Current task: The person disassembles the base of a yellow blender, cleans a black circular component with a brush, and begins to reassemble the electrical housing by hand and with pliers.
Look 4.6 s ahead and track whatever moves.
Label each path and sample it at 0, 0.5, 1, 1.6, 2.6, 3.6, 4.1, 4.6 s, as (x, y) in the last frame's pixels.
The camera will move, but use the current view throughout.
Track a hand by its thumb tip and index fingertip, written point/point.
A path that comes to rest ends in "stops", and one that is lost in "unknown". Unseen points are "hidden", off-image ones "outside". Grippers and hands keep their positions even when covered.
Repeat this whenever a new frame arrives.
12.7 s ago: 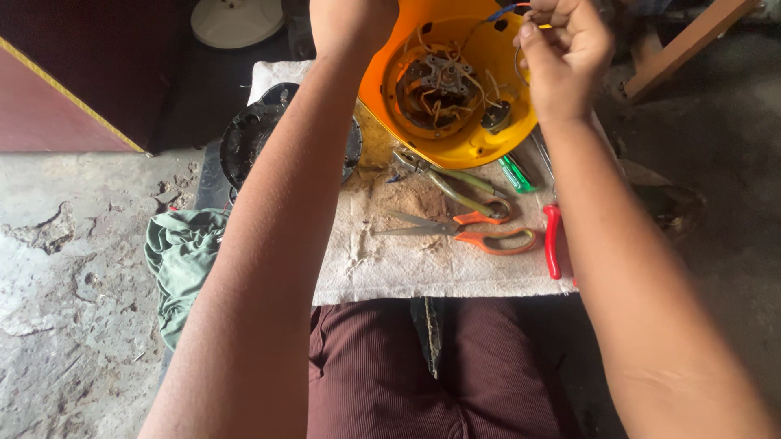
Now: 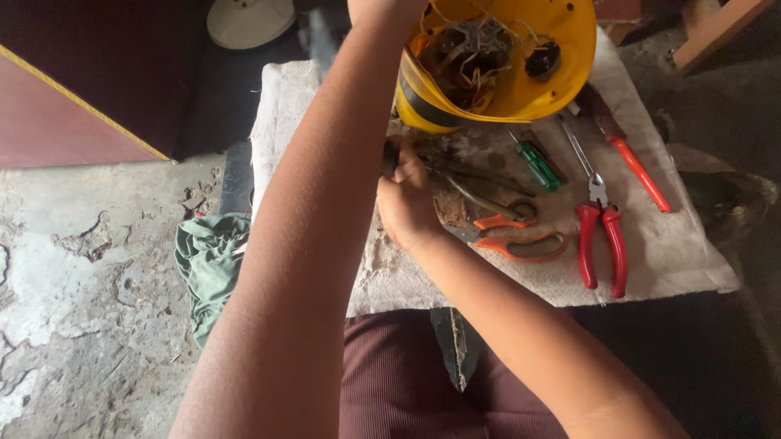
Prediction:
yellow blender body: hidden hidden (465, 50) (454, 41) (454, 41) (334, 39) (282, 25) (280, 58)
black round vented base cover: (388, 156) (328, 124) (371, 153) (342, 160) (333, 183) (417, 229) (392, 226) (424, 137)
right hand: (364, 165)/(370, 149) (394, 148)/(381, 131) (395, 158)/(382, 155) (390, 157)/(378, 144) (590, 79)/(572, 79) (392, 48)/(403, 3) (309, 16)/(344, 3) (558, 149)/(559, 126)

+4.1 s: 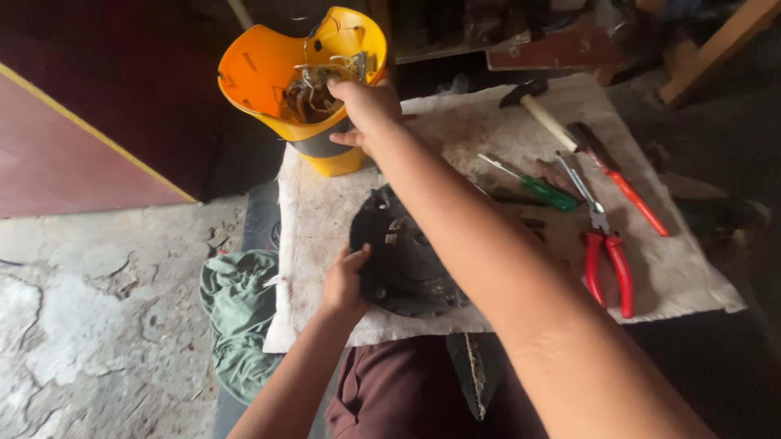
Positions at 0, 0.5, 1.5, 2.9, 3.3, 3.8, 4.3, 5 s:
yellow blender body: (310, 90) (306, 122) stops
black round vented base cover: (405, 256) (431, 175) (453, 165) (447, 163) (453, 167) (455, 167) (451, 168) (464, 165)
small brown scraping tool: (555, 177) (544, 175) (555, 177) (495, 213) (451, 227) (439, 208) (436, 234) (427, 220)
left hand: (364, 248)/(360, 236) (389, 183)/(390, 187) (428, 197)/(410, 171) (423, 203)/(400, 172) (415, 196)/(411, 180) (405, 190)/(398, 179) (397, 190)/(394, 175) (420, 203)/(406, 169)
right hand: (332, 82)/(359, 69) (552, 181)/(551, 161) (551, 189)/(551, 180) (518, 191)/(507, 190) (449, 211)/(443, 208) (427, 198)/(427, 185) (449, 220)/(442, 209) (439, 211)/(434, 199)

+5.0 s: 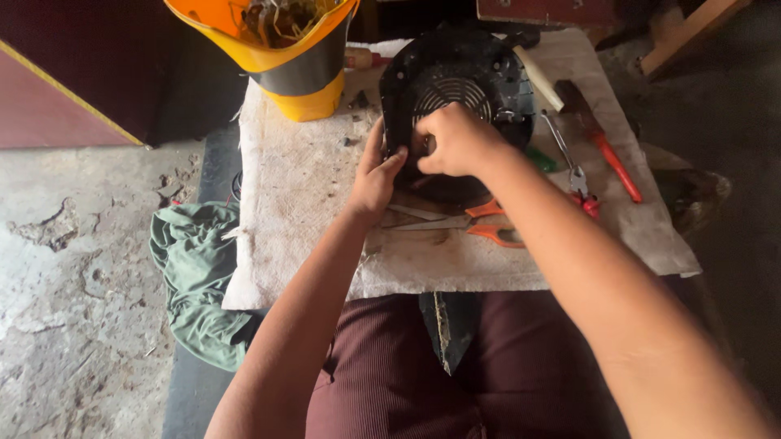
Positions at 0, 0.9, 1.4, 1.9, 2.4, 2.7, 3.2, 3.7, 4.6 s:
black round vented base cover: (455, 110) (414, 111) (428, 119) (429, 125) (432, 131) (430, 132) (431, 134) (433, 132) (421, 122)
red-handled paintbrush: (600, 140) (600, 140) (600, 94) (440, 114) (439, 97) (437, 82) (423, 86) (431, 86) (465, 118)
small brown scraping tool: (423, 144) (560, 163) (561, 167) (561, 167) (561, 167) (561, 167) (561, 167) (561, 167) hidden
left hand: (404, 150)/(390, 111) (387, 158)/(377, 125) (391, 166)/(372, 121) (393, 167)/(376, 118) (395, 170)/(382, 117) (393, 171)/(381, 116) (395, 172)/(381, 118) (393, 171)/(382, 122) (386, 164)/(365, 119)
right hand: (425, 159)/(420, 145) (554, 128)/(559, 121) (608, 115)/(612, 102) (466, 112)/(483, 89) (416, 103)/(418, 108) (413, 79)/(415, 69) (398, 96)/(402, 92) (405, 100)/(406, 92) (472, 129)/(463, 131)

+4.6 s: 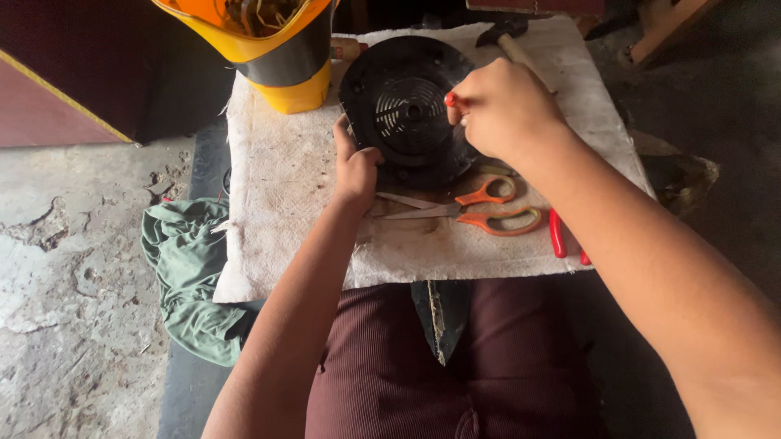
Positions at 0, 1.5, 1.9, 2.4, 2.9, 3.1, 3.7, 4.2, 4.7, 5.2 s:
black round vented base cover: (411, 112) (397, 94) (406, 102) stops
red-handled paintbrush: (455, 105) (439, 110) (462, 102) (466, 112) (482, 116) (495, 122) (483, 110) (483, 85) (502, 76) (531, 93)
left hand: (377, 155)/(355, 110) (367, 116)/(353, 105) (372, 120)/(357, 106) (374, 121)/(356, 107) (374, 122)/(356, 106) (372, 123)/(357, 108) (373, 122)/(354, 107) (377, 128)/(356, 103) stops
right hand: (462, 116)/(453, 119) (418, 136)/(414, 127) (479, 111)/(466, 111) (459, 128)/(451, 120) (494, 127)/(470, 127) (504, 131)/(480, 136) (477, 120)/(470, 115) (472, 102)/(472, 93) (487, 86)/(484, 79) (528, 79)/(529, 72)

